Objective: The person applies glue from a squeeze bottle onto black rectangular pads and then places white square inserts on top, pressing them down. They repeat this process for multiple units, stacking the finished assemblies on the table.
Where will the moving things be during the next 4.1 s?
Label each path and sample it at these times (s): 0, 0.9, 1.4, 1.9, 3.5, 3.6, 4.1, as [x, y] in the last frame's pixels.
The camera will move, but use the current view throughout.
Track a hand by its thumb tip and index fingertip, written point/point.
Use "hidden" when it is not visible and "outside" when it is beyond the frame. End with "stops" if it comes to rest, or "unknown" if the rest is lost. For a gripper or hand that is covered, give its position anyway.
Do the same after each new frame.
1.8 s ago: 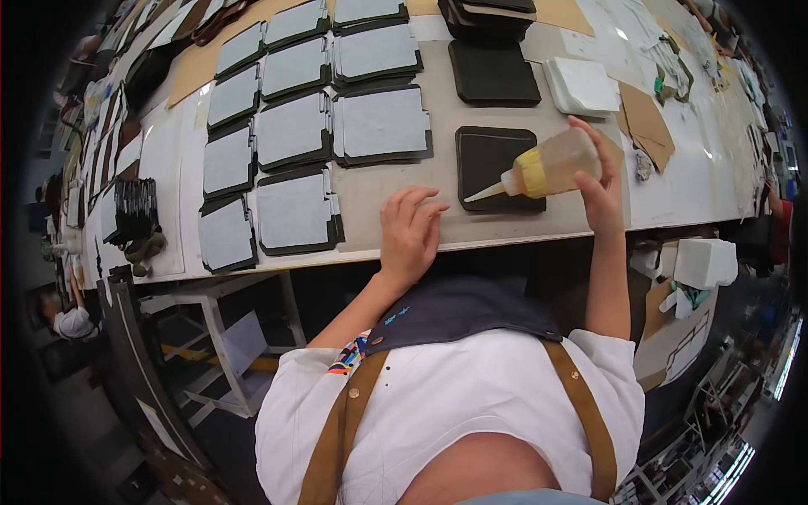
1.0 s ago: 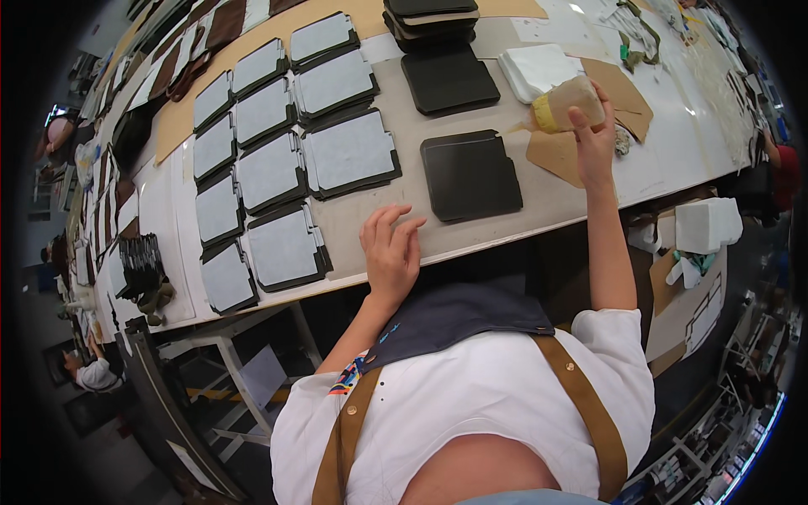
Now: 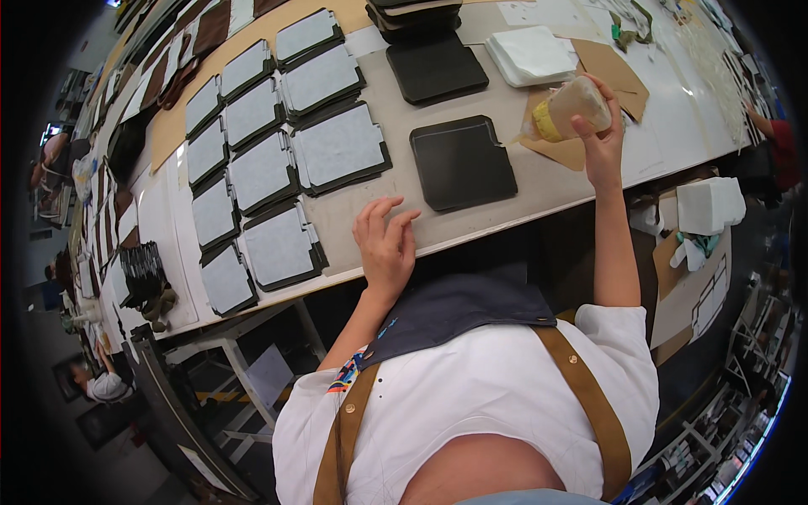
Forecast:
glue squeeze bottle: [567, 111] [568, 131] [594, 174] [576, 219] [604, 159] stops
right hand: [569, 116]/[586, 78] [572, 135]/[585, 94] [616, 177]/[622, 154] [572, 227]/[618, 213] [621, 158]/[642, 158] [616, 148]/[640, 143] [523, 68]/[529, 68]

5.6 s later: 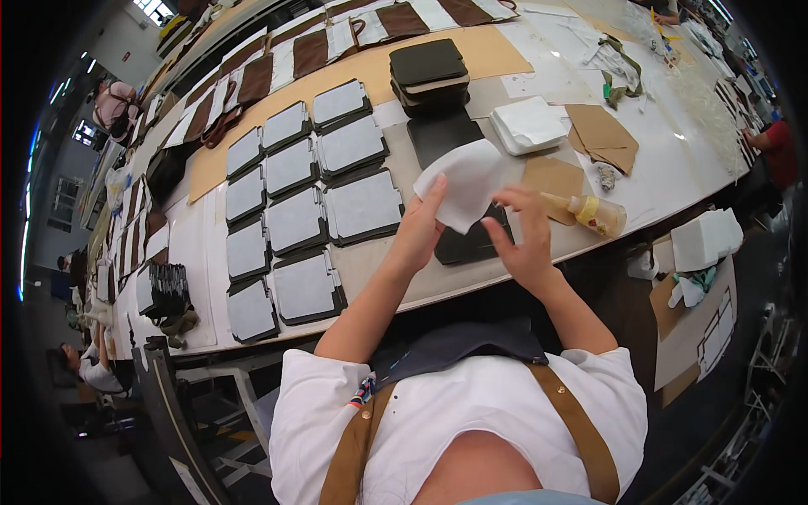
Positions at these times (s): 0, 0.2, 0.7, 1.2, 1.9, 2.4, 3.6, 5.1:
black rectangular pad: [473, 236] [473, 236] [473, 236] [473, 236] [473, 236] [473, 236] [473, 236] [463, 223]
white square insert: [461, 183] [459, 208] [473, 219] [471, 224] stops
left hand: [440, 175]/[458, 170] [433, 193]/[450, 188] [434, 201]/[441, 185] [452, 238]/[446, 215] [448, 232]/[437, 216] [447, 233]/[435, 215] [437, 232]/[424, 200] [437, 288]/[432, 261]
right hand: [488, 216]/[502, 192] [495, 205]/[498, 189] [501, 211]/[498, 209] [497, 214]/[505, 214] [492, 211]/[501, 208] [494, 212]/[495, 201] [483, 228]/[496, 184] [504, 254]/[504, 244]

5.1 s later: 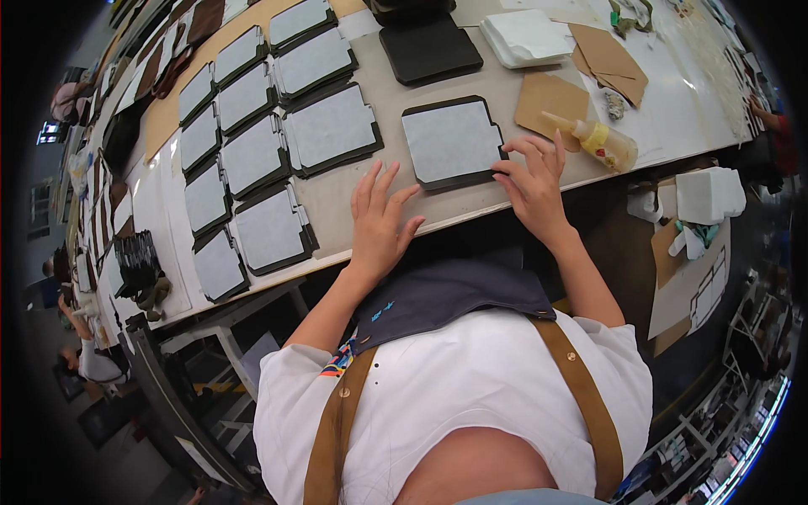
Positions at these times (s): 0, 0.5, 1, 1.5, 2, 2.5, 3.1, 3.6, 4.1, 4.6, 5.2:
black rectangular pad: [453, 143] [451, 142] [453, 160] [455, 156] [455, 161] [453, 156] [406, 156] [289, 157] [276, 53] [307, 21] [299, 18]
white square insert: [452, 141] [449, 141] [451, 157] [453, 156] [453, 163] [451, 158] [407, 156] [289, 157] [276, 55] [307, 21] [298, 18]
thin stack of black pads: hidden hidden [406, 120] [406, 120] [406, 120] [406, 120] [455, 159] [442, 155] [455, 152] stops
left hand: [421, 218]/[413, 187] [410, 209]/[405, 189] [415, 172]/[414, 169] [416, 176]/[409, 149] [416, 162]/[411, 147] [413, 126]/[413, 129] [369, 153]/[365, 151] [250, 171]/[246, 167] [239, 59]/[247, 60] [265, 26]/[254, 26] [410, 198]/[409, 152]
right hand: [498, 179]/[499, 169] [477, 180]/[481, 169] [475, 196]/[480, 192] [449, 126]/[439, 111] [436, 128]/[438, 119] [432, 117]/[436, 111] [481, 103]/[480, 100] [484, 128]/[481, 122] [526, 141]/[527, 134] [526, 150]/[527, 139] [617, 142]/[626, 136]

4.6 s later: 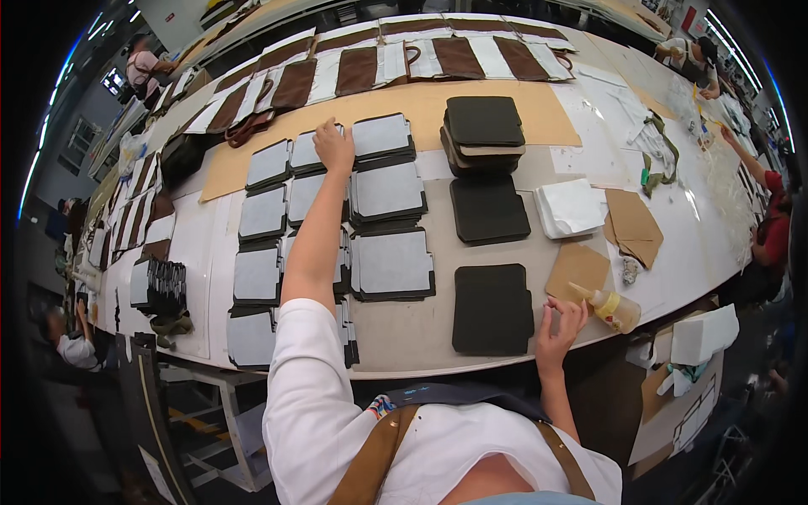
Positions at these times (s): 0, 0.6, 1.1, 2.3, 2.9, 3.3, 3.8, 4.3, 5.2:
glue squeeze bottle: [614, 309] [610, 301] [631, 297] [610, 322] [668, 333] [609, 312] [573, 302] stops
thin stack of black pads: [492, 309] [492, 309] [493, 300] [499, 308] [479, 290] [494, 300] stops
brown cardboard square: [577, 275] [577, 275] [603, 261] [575, 282] stops
left hand: [344, 126]/[335, 121] [444, 338]/[454, 301] [450, 328]/[473, 311] [469, 336]/[485, 314] [543, 329]/[550, 300] [483, 348]/[495, 321] [459, 341]/[464, 311] [466, 337]/[475, 307] [476, 333]/[488, 313]
right hand: [548, 310]/[550, 301] [625, 299]/[634, 291] [649, 309]/[649, 296] [622, 324]/[625, 314] [670, 351]/[670, 350] [624, 321]/[636, 302] [574, 305]/[603, 286] [590, 306]/[613, 290] [583, 303]/[609, 288]

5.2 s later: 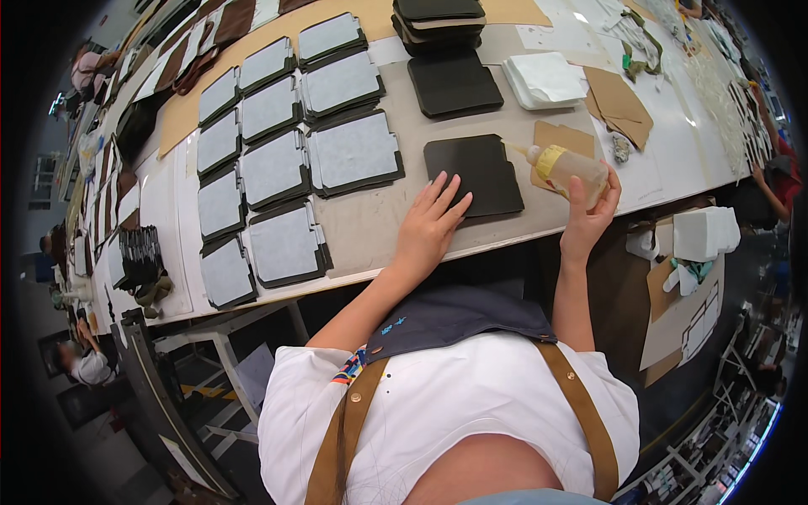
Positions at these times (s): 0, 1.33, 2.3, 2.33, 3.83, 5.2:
glue squeeze bottle: [567, 172] [523, 172] [496, 127] [496, 128] [573, 121] [580, 151]
left hand: [460, 219]/[470, 194] [420, 226]/[430, 214] [418, 223]/[424, 212] [419, 222]/[423, 211] [410, 222]/[417, 212] [408, 221]/[416, 211]
right hand: [576, 177]/[603, 162] [514, 182]/[554, 150] [501, 134]/[511, 84] [502, 134]/[511, 83] [586, 119]/[593, 91] [588, 153]/[595, 115]

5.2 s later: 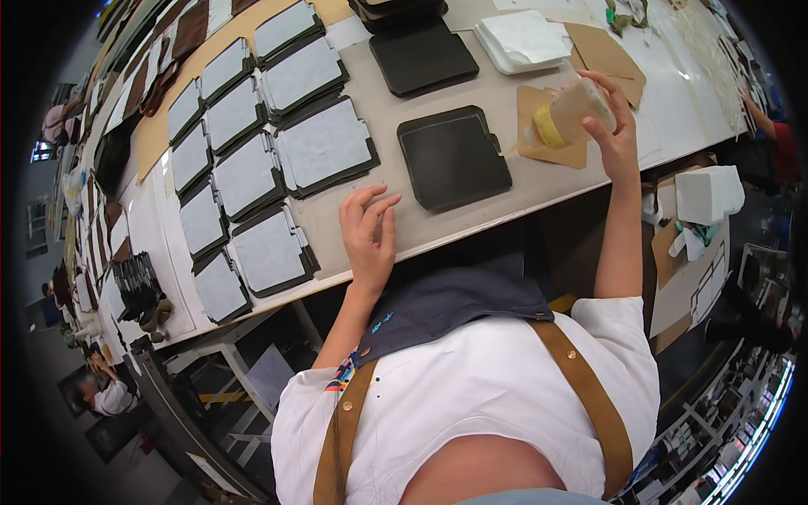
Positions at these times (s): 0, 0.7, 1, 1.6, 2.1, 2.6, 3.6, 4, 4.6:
glue squeeze bottle: [569, 115] [568, 124] [578, 148] [582, 224] [541, 243] [530, 213] [634, 179] stops
left hand: [390, 210]/[396, 199] [391, 209]/[396, 199] [391, 209]/[396, 199] [383, 208]/[390, 196] [384, 207]/[391, 196] [382, 209]/[389, 197] [385, 205]/[391, 194] [513, 84]/[519, 59] [548, 58]/[545, 46]
right hand: [578, 118]/[582, 75] [576, 125]/[579, 82] [593, 148]/[595, 105] [584, 228]/[619, 202] [534, 249]/[590, 212] [577, 221]/[575, 181] [518, 51]/[526, 54] [516, 46]/[527, 52] [612, 32]/[612, 34]

